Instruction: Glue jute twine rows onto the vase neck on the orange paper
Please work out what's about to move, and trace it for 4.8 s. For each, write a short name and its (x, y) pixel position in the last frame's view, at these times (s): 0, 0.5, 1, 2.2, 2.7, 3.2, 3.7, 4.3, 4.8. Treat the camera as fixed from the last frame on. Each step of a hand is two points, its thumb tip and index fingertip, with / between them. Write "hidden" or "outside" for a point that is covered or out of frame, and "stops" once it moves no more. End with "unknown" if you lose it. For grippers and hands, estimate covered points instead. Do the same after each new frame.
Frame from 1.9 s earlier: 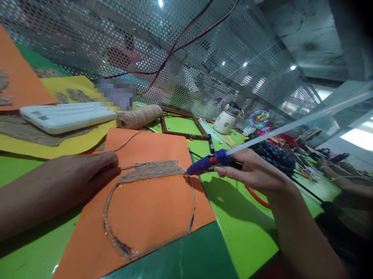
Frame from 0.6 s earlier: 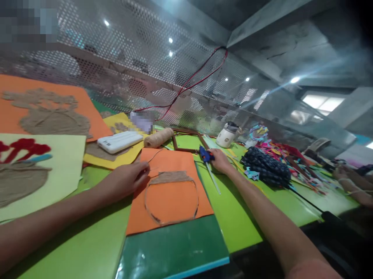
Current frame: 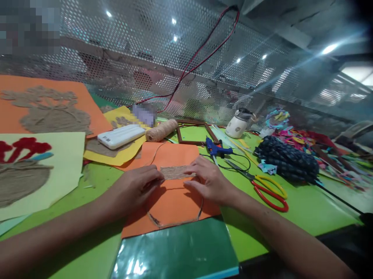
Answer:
strand of jute twine: (166, 178) (175, 181) (189, 174) (196, 174) stops
left hand: (159, 180)/(161, 185) (167, 183)/(170, 182) (179, 172)/(180, 177) (191, 174)/(185, 180) stops
right hand: (184, 180)/(184, 177) (183, 180)/(188, 187) (205, 164)/(203, 162) (205, 174)/(202, 176) (206, 178)/(204, 184) (205, 177)/(202, 183) (204, 178)/(200, 183) stops

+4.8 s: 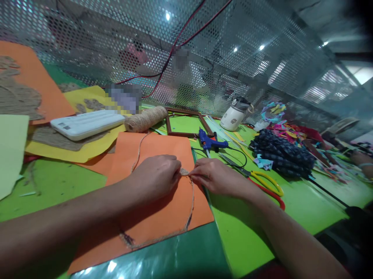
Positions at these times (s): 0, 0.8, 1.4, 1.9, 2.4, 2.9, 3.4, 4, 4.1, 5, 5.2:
strand of jute twine: (185, 174) (186, 173) (185, 175) (157, 191) (158, 190) (152, 181) (154, 185) (154, 186) (154, 186) (156, 184) (156, 184)
left hand: (176, 172)/(170, 181) (177, 174)/(172, 183) (173, 177)/(169, 177) (129, 188)/(132, 195) (135, 172)/(135, 178) (120, 184)/(120, 187) (118, 192)/(117, 200) (122, 191)/(113, 204) (123, 190)/(112, 202) (125, 192)/(120, 198) (126, 191)/(122, 197)
right hand: (192, 177)/(191, 182) (194, 178)/(191, 182) (196, 179)/(198, 187) (197, 178)/(194, 188) unknown

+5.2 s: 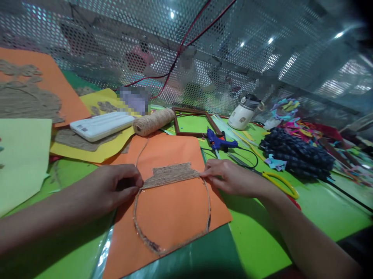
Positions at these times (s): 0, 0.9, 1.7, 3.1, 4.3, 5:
strand of jute twine: (168, 183) (170, 182) (169, 182) (157, 186) (154, 187) (154, 189)
left hand: (140, 190)/(136, 195) (146, 185)/(138, 191) (144, 187)/(139, 191) (132, 193)/(133, 191) (135, 191)/(135, 190) (134, 191)/(137, 193)
right hand: (207, 177)/(202, 186) (199, 177)/(202, 181) (196, 175)/(203, 181) (188, 189)/(178, 186) (179, 197)/(165, 184) (179, 192)/(165, 182)

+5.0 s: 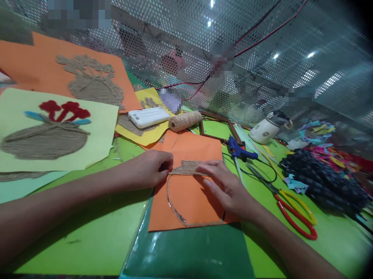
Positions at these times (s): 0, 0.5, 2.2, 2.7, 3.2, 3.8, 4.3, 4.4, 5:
strand of jute twine: (182, 174) (178, 174) (191, 174) (192, 173) (191, 174) (197, 175) stops
right hand: (205, 181)/(195, 170) (194, 191)/(183, 173) (213, 199)/(207, 174) (217, 193)/(212, 174) (221, 183)/(212, 163) (203, 195)/(201, 172) (209, 187)/(204, 168) (210, 185)/(205, 167) (211, 182)/(205, 168)

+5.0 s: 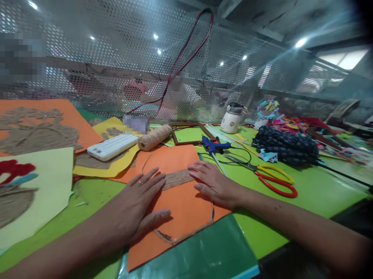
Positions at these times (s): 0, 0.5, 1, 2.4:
left hand: (165, 215)/(166, 180) (170, 222)/(178, 183) (162, 218)/(169, 185) (156, 222)/(161, 201)
right hand: (192, 187)/(185, 176) (186, 202)/(179, 182) (193, 190)/(186, 177) (202, 189)/(196, 180)

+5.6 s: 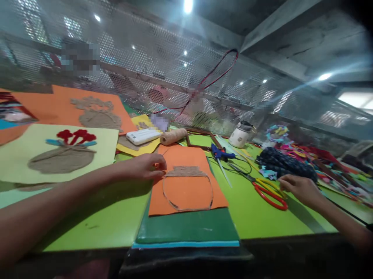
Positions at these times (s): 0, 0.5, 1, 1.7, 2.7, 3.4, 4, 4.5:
scissors with red and yellow handles: (262, 187) (264, 187) (253, 198) (205, 180) (205, 180) (219, 169) (271, 194) (280, 201)
strand of jute twine: (165, 174) (166, 175) (166, 176) (164, 175) (165, 176) (163, 169) (163, 164) (167, 149)
left hand: (164, 173)/(164, 172) (164, 173)/(162, 177) (164, 173)/(162, 179) (164, 173)/(160, 180) (164, 174)/(161, 181) (160, 174)/(158, 178) (164, 168)/(162, 171) (171, 182)/(166, 175)
right hand: (281, 177)/(280, 186) (275, 196)/(257, 183) (265, 213)/(248, 188) (212, 181)/(200, 177) (211, 180)/(199, 176) (225, 175)/(214, 163) (277, 201)/(271, 190) (285, 207)/(278, 193)

